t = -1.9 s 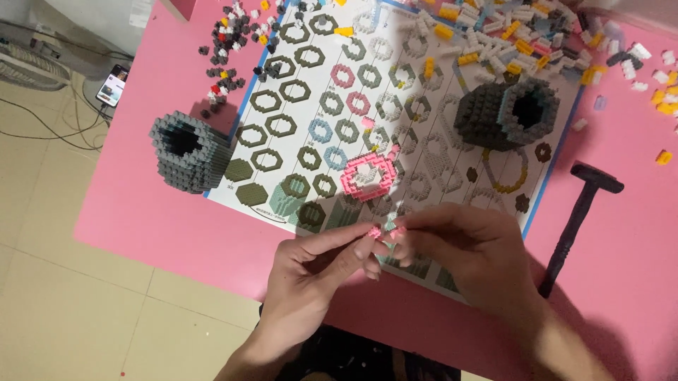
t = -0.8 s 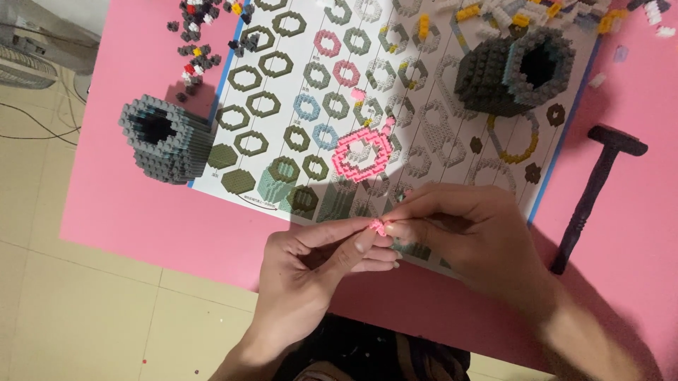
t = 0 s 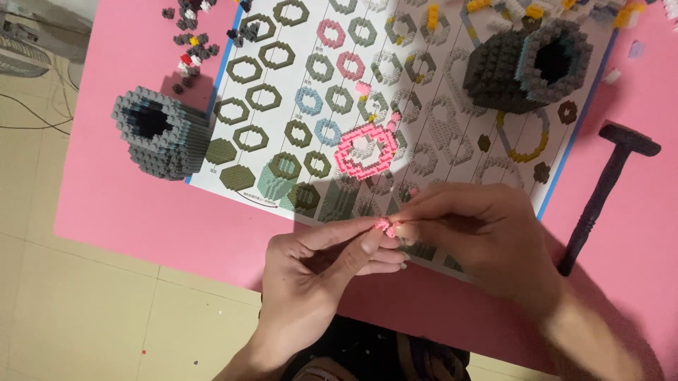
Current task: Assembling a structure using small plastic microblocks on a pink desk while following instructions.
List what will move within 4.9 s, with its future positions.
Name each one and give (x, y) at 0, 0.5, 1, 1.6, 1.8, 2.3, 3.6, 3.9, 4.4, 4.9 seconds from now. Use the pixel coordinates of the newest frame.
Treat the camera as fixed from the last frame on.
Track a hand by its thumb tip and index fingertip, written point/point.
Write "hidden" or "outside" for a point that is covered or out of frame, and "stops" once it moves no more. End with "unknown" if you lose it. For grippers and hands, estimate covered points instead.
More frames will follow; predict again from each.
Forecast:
pink stepped microblock assembly: (383, 225) (385, 226) (383, 226) (385, 221) (385, 219) (372, 241) (356, 219) (374, 215) (377, 205) (394, 203)
left hand: (373, 244)/(385, 223) (374, 246)/(386, 222) (379, 246)/(386, 221) (381, 239)/(387, 216) (383, 238)/(389, 216) (393, 257)/(385, 227) (361, 234)/(365, 219) (381, 217)/(376, 201) (384, 207)/(377, 190) (376, 220)/(371, 174)
right hand: (404, 228)/(396, 216) (404, 227)/(396, 219) (402, 224)/(394, 221) (398, 219)/(398, 219) (398, 217)/(398, 218) (396, 233)/(391, 226) (437, 187)/(434, 193) (409, 186)/(415, 176) (428, 187)/(410, 184) (485, 286)/(452, 249)

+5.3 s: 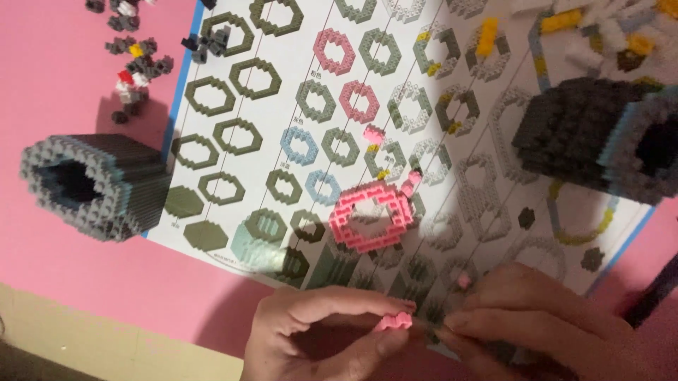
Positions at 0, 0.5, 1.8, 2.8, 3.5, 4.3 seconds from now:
pink stepped microblock assembly: (394, 322) (383, 355) (396, 360) (423, 355) (423, 353) (434, 376)
tiny pink microblock: hidden (428, 331) (411, 335) (435, 333) (435, 339) (444, 352)
left hand: (411, 339)/(411, 309) outside/(398, 333) outside/(402, 348) outside/(423, 338) (434, 374)/(422, 340) outside/(435, 358)
right hand: (442, 344)/(451, 315) (430, 346)/(436, 325) (430, 335)/(419, 334) (458, 324)/(442, 329) (449, 333)/(440, 339) (468, 327)/(455, 340)

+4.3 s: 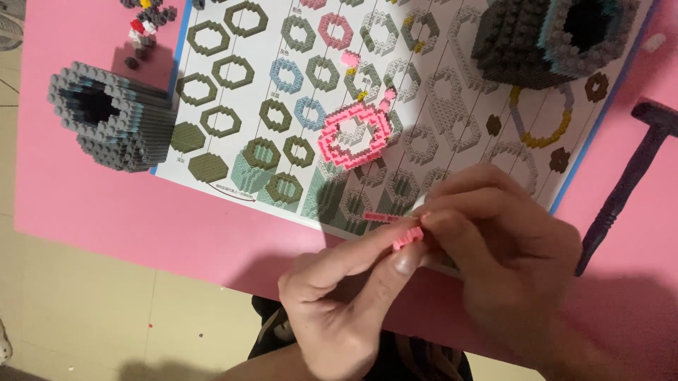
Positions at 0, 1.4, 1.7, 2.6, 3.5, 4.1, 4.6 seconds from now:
pink stepped microblock assembly: (407, 239) (394, 219) (393, 228) (344, 183) (341, 200) (354, 201) (348, 206)
tiny pink microblock: (418, 232) (442, 223) (449, 220) (409, 213) (383, 194) (383, 198) (382, 201)
pink microblock ring: (355, 135) (355, 135) (355, 135) (351, 133) (369, 136) stops
left hand: (414, 250)/(406, 223) (396, 248)/(398, 202) (401, 254)/(394, 211) (363, 203)/(355, 186) (347, 212)/(335, 186) (353, 194)/(352, 185) (346, 194)/(352, 177)
right hand: (438, 206)/(428, 219) (433, 232)/(441, 208) (435, 232)/(455, 202) (415, 219)/(409, 212) (393, 204)/(385, 191) (394, 205)/(386, 200) (389, 210)/(385, 199)

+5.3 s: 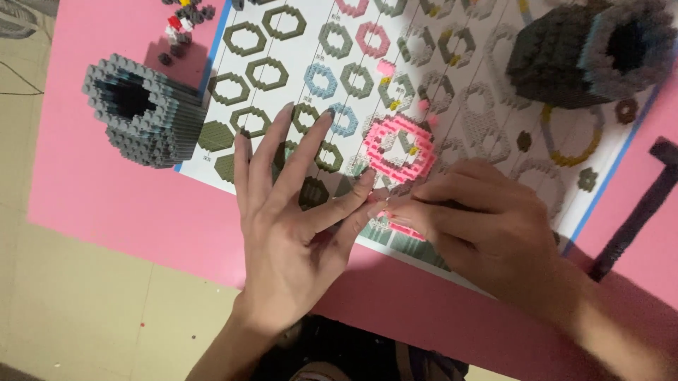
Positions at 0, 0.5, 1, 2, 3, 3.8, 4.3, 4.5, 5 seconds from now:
left hand: (381, 201)/(383, 177) (378, 199)/(382, 178) (374, 200)/(381, 184) (369, 198)/(380, 181) (369, 193)/(381, 177) (367, 189)/(383, 177) (370, 191)/(385, 177) (377, 195)/(387, 181) (372, 197)/(386, 183)
right hand: (410, 210)/(387, 208) (406, 207)/(393, 210) (411, 205)/(392, 211) (405, 203)/(392, 205) (403, 203)/(391, 204) (390, 199)/(404, 219) (396, 204)/(395, 213) (402, 213)/(399, 195) (407, 235)/(392, 214)

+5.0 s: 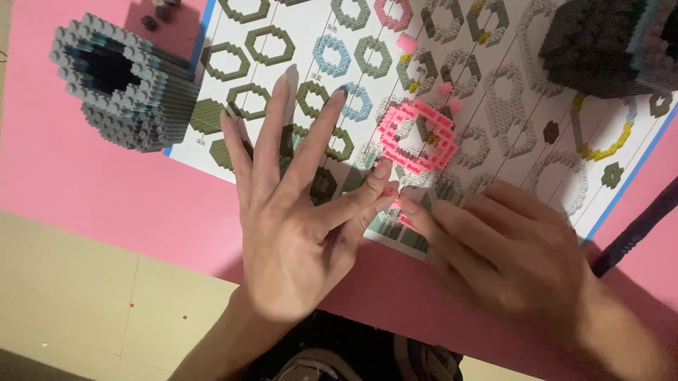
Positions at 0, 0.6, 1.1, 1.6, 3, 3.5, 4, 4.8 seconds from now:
pink stepped microblock assembly: (392, 198) (391, 195) (389, 198) (385, 198) (427, 241) (440, 237) (443, 238) (418, 255)
long pink microblock strip: (407, 221) (407, 221) (422, 234) (440, 223) (502, 213) (478, 231) (476, 239) (466, 245)
left hand: (388, 186)/(407, 172) (389, 183)/(408, 172) (392, 196)/(406, 187) (406, 226)/(378, 153) (433, 267)/(433, 226) (434, 267)/(439, 192) (432, 273)/(434, 206) (407, 253)/(411, 237)
right hand: (426, 228)/(412, 206) (423, 242)/(419, 217) (418, 243)/(426, 226) (451, 230)/(443, 201) (496, 241)/(506, 186) (464, 268)/(480, 202) (464, 261)/(489, 210) (455, 269)/(469, 216)

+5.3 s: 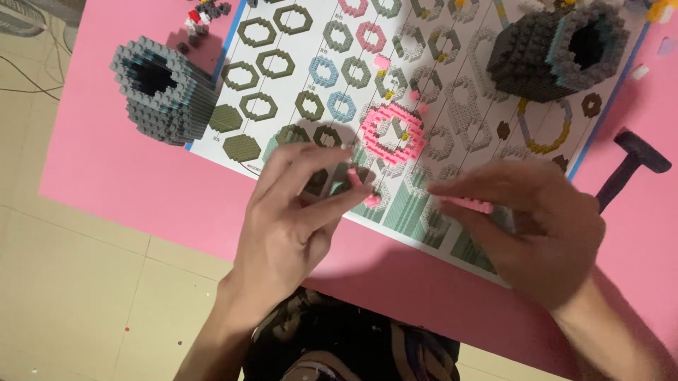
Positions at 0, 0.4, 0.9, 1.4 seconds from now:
long pink microblock strip: (464, 203) (466, 198) (418, 248) (385, 224)
left hand: (335, 187)/(370, 187) (345, 198)/(357, 192) (436, 271)/(431, 262) (379, 236)/(394, 219)
right hand: (441, 204)/(460, 183) (447, 201)/(466, 200) (437, 270)/(427, 249) (472, 195)/(480, 167)

